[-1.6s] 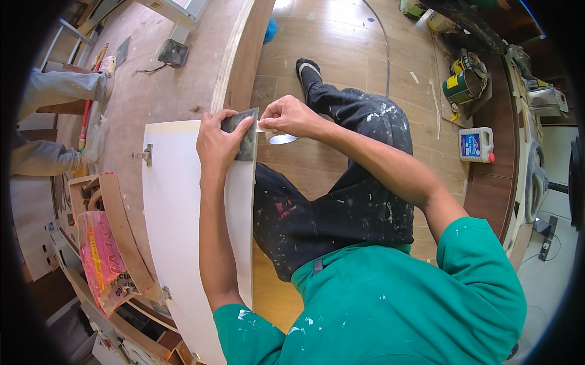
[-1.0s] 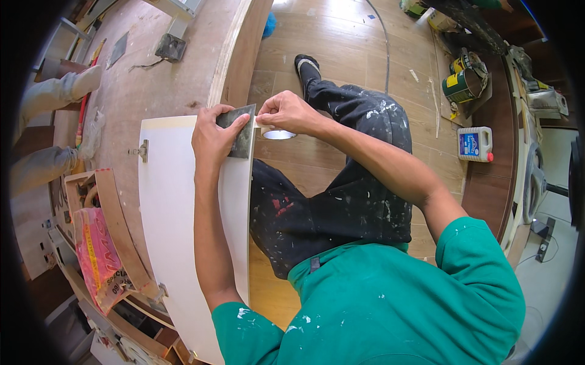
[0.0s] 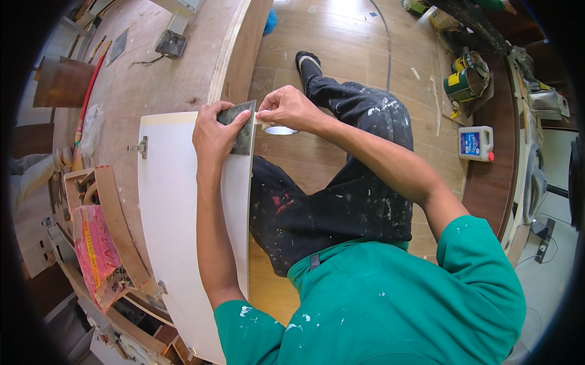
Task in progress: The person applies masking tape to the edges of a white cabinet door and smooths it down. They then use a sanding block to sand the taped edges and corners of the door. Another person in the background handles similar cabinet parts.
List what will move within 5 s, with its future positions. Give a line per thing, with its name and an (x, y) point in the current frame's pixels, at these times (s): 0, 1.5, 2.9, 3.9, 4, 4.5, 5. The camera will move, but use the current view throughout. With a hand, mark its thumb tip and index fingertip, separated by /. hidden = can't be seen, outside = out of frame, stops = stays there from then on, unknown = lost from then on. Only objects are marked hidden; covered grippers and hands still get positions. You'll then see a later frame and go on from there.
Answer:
dark metal scraper blade: (240, 127) (242, 127) (241, 128) (268, 179) (268, 176) (221, 208) (158, 249)
roll of masking tape: (280, 128) (273, 127) hidden (323, 142) (323, 141) (320, 146) (334, 150)
left hand: (248, 113)/(227, 108) (250, 111)/(233, 107) (251, 112)/(235, 107) (273, 141)/(246, 112) (275, 139)/(246, 109) (213, 175)/(180, 166) (142, 242)/(136, 229)
right hand: (260, 115)/(266, 116) (262, 122)/(269, 109) (260, 129)/(269, 128) (325, 136)/(318, 116) (325, 135)/(318, 117) (326, 137)/(313, 114) (338, 139)/(326, 106)

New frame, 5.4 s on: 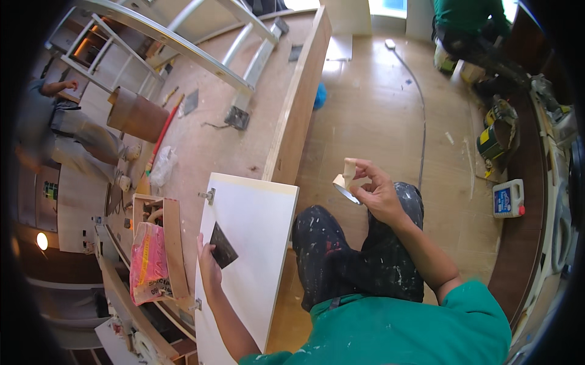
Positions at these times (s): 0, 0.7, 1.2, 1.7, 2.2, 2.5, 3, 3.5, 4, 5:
dark metal scraper blade: (222, 246) (222, 305) outside (200, 340) (209, 330) (204, 332) (192, 337) stops
roll of masking tape: (346, 190) (362, 191) (401, 223) (285, 320) (263, 323) (232, 321) (220, 303) (192, 302) (187, 316) outside
left hand: (212, 247)/(204, 234) (223, 317)/(225, 309) outside (219, 338)/(218, 338) (218, 324)/(224, 325) (217, 327)/(220, 330) (227, 341)/(226, 346) (179, 310)/(189, 300) (148, 302)/(159, 292) outside/(171, 364)
right hand: (353, 190)/(347, 165) (370, 196)/(361, 176) (392, 219)/(371, 201) (286, 320)/(271, 305) (265, 329)/(252, 305) (232, 327)/(225, 307) (221, 311)/(211, 292) (184, 305)/(172, 282) (177, 315)/(161, 294) outside

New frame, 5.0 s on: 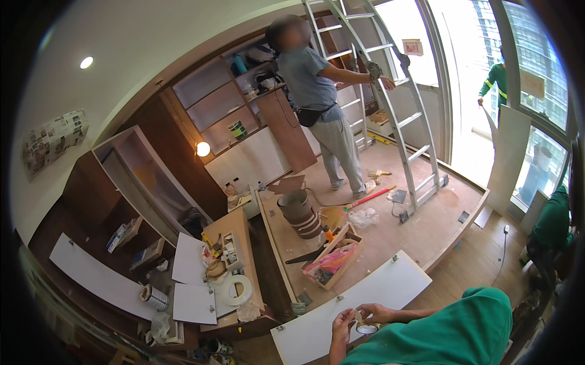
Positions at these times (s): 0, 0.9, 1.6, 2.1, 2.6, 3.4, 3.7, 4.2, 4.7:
roll of masking tape: (367, 327) (382, 307) (389, 313) (385, 312) (381, 312) (379, 307) (377, 306) (378, 309) (369, 342)
left hand: (352, 313)/(350, 310) (360, 301)/(356, 298) (369, 310)/(365, 306) (363, 310)/(359, 306) (361, 309)/(354, 307) (356, 302)/(350, 298) (350, 300)/(344, 297) (349, 310)/(343, 308) (331, 361)/(328, 362)
right hand: (363, 323)/(356, 311) (376, 308)/(374, 296) (381, 308)/(378, 298) (380, 311)/(377, 301) (381, 314)/(379, 301) (373, 312)/(371, 304) (376, 308)/(373, 295) (378, 313)/(368, 301) (367, 350)/(349, 342)

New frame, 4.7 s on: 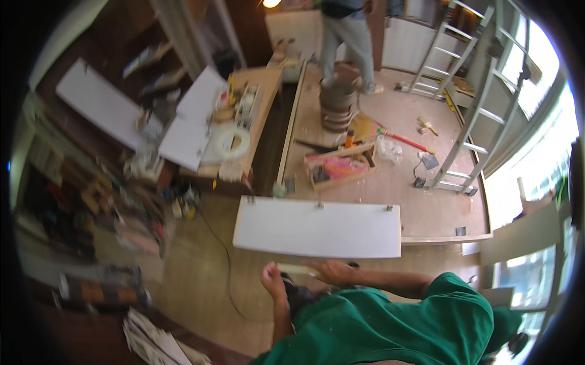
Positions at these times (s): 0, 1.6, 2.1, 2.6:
roll of masking tape: (320, 272) (261, 248) stops
left hand: (277, 267)/(275, 265) (240, 243)/(233, 239) stops
right hand: (314, 280)/(305, 260) (258, 251)/(258, 251) stops

